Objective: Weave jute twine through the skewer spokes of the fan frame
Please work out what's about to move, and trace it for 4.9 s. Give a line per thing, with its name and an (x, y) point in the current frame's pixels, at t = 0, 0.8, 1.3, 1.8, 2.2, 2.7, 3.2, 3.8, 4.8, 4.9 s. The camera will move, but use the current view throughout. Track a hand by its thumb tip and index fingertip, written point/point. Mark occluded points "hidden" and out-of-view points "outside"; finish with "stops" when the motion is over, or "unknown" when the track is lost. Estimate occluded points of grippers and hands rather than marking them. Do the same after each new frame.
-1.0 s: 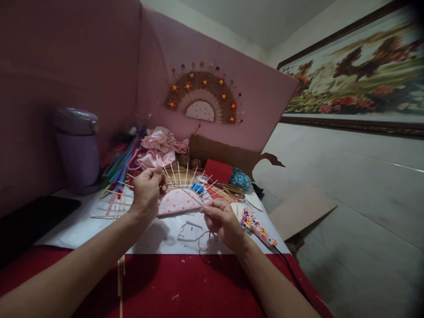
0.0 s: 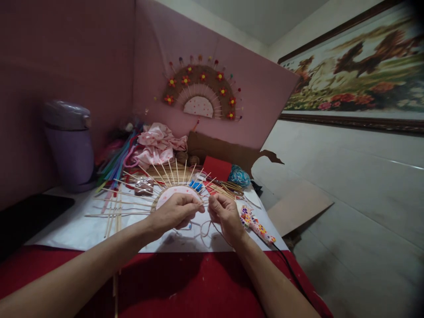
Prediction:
length of jute twine: (205, 207) (206, 207) (207, 206) (207, 205) (207, 206) (207, 206) (208, 205) (200, 205) (207, 213) (208, 217)
left hand: (204, 204)/(203, 213) (199, 211)/(204, 212) (203, 209)/(202, 212) (202, 208)/(200, 210) (205, 205)/(198, 211) (203, 209)/(201, 210) (204, 202)/(201, 210) (201, 200)/(195, 209) (206, 207)/(204, 212) (206, 204)/(201, 211)
right hand: (210, 196)/(214, 209) (210, 197)/(214, 209) (214, 193)/(218, 206) (214, 192)/(219, 206) (213, 193)/(218, 207) (213, 192)/(218, 206) (214, 193)/(218, 206) (206, 208)/(200, 205) (216, 200)/(215, 203) (224, 196)/(221, 198)

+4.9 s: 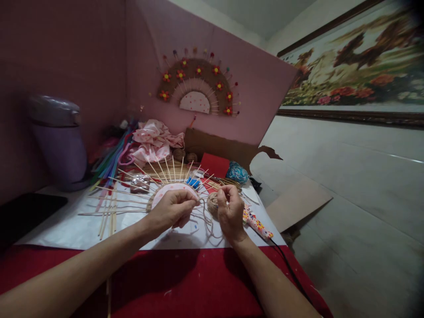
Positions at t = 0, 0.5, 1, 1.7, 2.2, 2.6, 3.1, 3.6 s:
length of jute twine: (203, 213) (199, 201) (199, 205) (196, 206) (198, 204) (200, 206) (198, 204) (203, 205)
right hand: (220, 192)/(218, 194) (203, 202)/(200, 203) (201, 205)/(198, 207) (191, 237)/(186, 237) (201, 203)/(198, 203) (203, 203)/(201, 205) (201, 203)/(197, 203) (210, 198)/(206, 202)

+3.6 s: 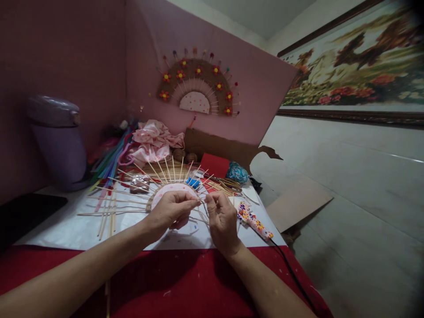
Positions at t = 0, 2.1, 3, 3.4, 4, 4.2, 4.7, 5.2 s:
length of jute twine: (202, 206) (200, 216) (199, 218) (201, 215) (204, 216) (200, 212) (201, 208) (197, 212)
left hand: (201, 199)/(197, 208) (199, 204)/(198, 212) (199, 201)/(197, 207) (203, 214)/(198, 221) (191, 219)/(205, 218) (192, 217)/(205, 213) (200, 213)/(197, 212) (192, 220)/(194, 220)
right hand: (209, 198)/(205, 202) (212, 195)/(209, 209) (218, 188)/(214, 203) (217, 188)/(217, 203) (215, 191)/(216, 207) (202, 199)/(208, 216) (209, 190)/(214, 206) (222, 182)/(224, 198)

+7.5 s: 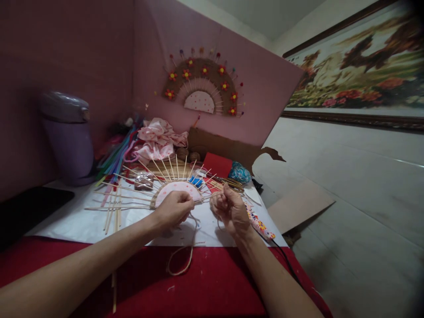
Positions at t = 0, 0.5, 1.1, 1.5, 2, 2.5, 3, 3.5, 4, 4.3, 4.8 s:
length of jute twine: (197, 221) (197, 223) (198, 224) (199, 224) (202, 225) stops
left hand: (199, 202)/(192, 209) (189, 208)/(190, 212) (199, 203)/(198, 210) (202, 200)/(201, 208) (199, 205)/(202, 207) (202, 202)/(201, 207) (203, 203)/(205, 208) (204, 199)/(203, 205) (204, 200)/(206, 205) (204, 200)/(204, 208) (204, 202)/(202, 207)
right hand: (227, 182)/(226, 200) (220, 189)/(220, 197) (199, 205)/(199, 208) (204, 203)/(201, 199) (205, 205)/(202, 202) (204, 205)/(201, 202) (204, 203)/(201, 205) (218, 202)/(211, 213) (206, 203)/(201, 199) (207, 201)/(204, 200) (204, 204)/(200, 201)

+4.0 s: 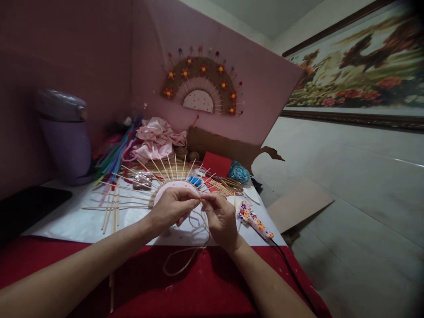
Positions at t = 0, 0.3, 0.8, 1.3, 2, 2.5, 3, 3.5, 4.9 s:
right hand: (204, 202)/(200, 199) (206, 201)/(203, 200) (203, 203)/(199, 201) (206, 199)/(204, 201) (204, 203)/(200, 200) (204, 200)/(201, 202) (203, 204)/(199, 201) (206, 202)/(202, 202) (211, 195)/(206, 195)

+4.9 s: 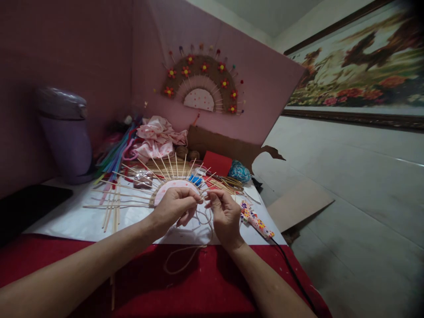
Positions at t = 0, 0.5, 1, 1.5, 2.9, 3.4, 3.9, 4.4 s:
right hand: (212, 194)/(207, 195) (211, 195)/(207, 196) (213, 195)/(212, 189) (204, 203)/(200, 201) (206, 202)/(203, 200) (204, 202)/(200, 201) (223, 192)/(217, 198) (214, 188)/(210, 195)

